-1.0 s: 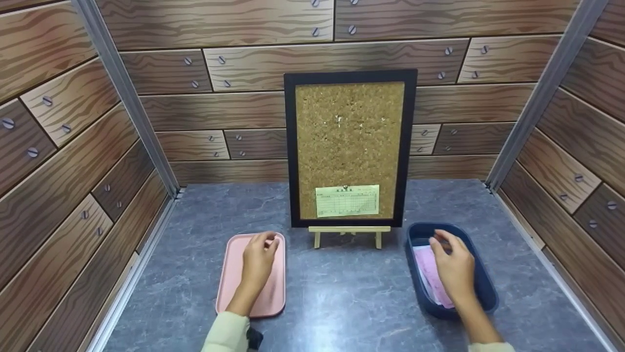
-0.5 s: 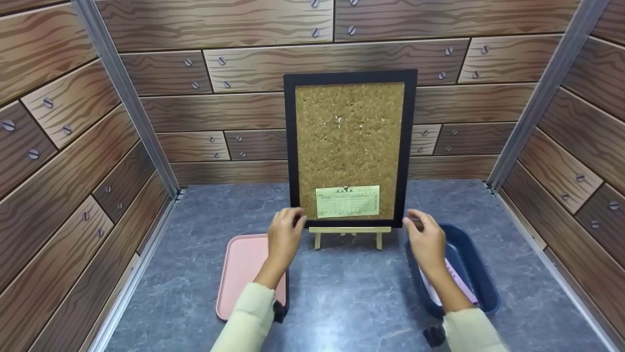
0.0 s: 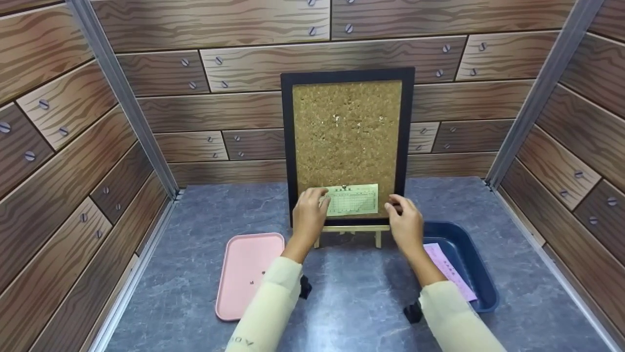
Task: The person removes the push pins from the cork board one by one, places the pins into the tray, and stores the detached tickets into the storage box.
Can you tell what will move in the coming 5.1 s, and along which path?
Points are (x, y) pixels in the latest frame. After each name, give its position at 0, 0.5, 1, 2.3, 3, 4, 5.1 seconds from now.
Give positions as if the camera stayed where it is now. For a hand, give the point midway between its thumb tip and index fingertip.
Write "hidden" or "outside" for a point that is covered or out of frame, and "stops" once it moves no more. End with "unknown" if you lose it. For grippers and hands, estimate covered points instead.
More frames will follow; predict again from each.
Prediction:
left hand: (336, 199) (346, 191) (353, 191) stops
right hand: (395, 204) (387, 199) (383, 196) (379, 201) stops

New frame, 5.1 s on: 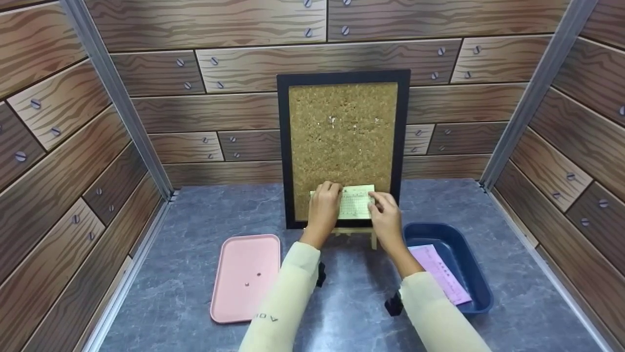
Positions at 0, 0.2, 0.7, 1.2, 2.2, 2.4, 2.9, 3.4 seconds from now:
light green paper ticket: (346, 201) (346, 202) (347, 204) (357, 208) (437, 234) (447, 242) (449, 258) (442, 269)
small metal push pin: (341, 188) (341, 188) hidden hidden hidden hidden (231, 283) (231, 284)
left hand: (349, 195) (349, 197) (345, 202) (318, 216) (258, 260) (254, 269) (250, 279) (251, 282)
right hand: (376, 202) (376, 203) (379, 204) (391, 210) (474, 245) (483, 253) (483, 264) (471, 267)

